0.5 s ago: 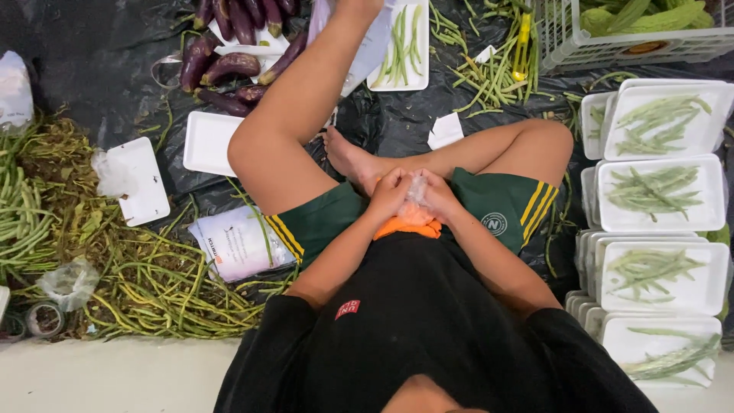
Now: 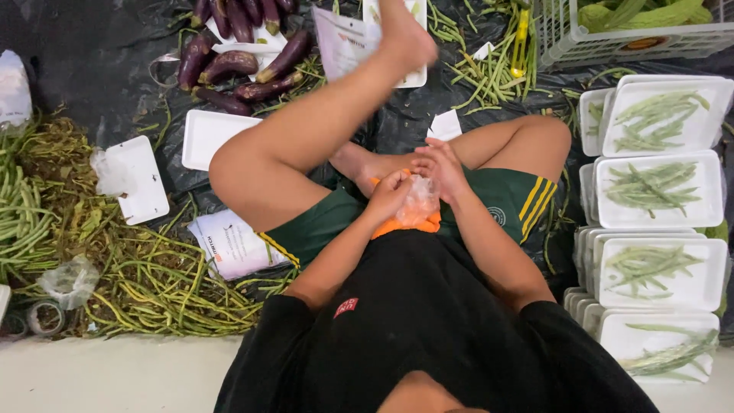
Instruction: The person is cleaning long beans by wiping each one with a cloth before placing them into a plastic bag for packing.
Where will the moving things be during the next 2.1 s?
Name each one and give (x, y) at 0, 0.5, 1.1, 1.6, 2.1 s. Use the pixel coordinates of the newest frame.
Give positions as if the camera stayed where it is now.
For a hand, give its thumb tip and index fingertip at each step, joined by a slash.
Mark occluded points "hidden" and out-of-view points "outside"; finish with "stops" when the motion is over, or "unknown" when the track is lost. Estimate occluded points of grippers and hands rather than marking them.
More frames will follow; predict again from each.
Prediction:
printed lavender plastic bag packet: (342, 44) (342, 44) (535, 47) (423, 15) (347, 25)
crumpled clear plastic: (420, 197) (426, 216) (436, 215) (436, 212) (429, 202)
orange cloth: (407, 224) (390, 206) (406, 191) (412, 199) (410, 219)
left hand: (409, 182)/(411, 187) (418, 192)/(416, 208) (422, 206)/(423, 215) (422, 199)/(421, 208) (417, 189)/(425, 192)
right hand: (428, 149)/(428, 140) (417, 186)/(411, 185) (448, 14)/(448, 2) (448, 16)/outside (406, 55)/(400, 47)

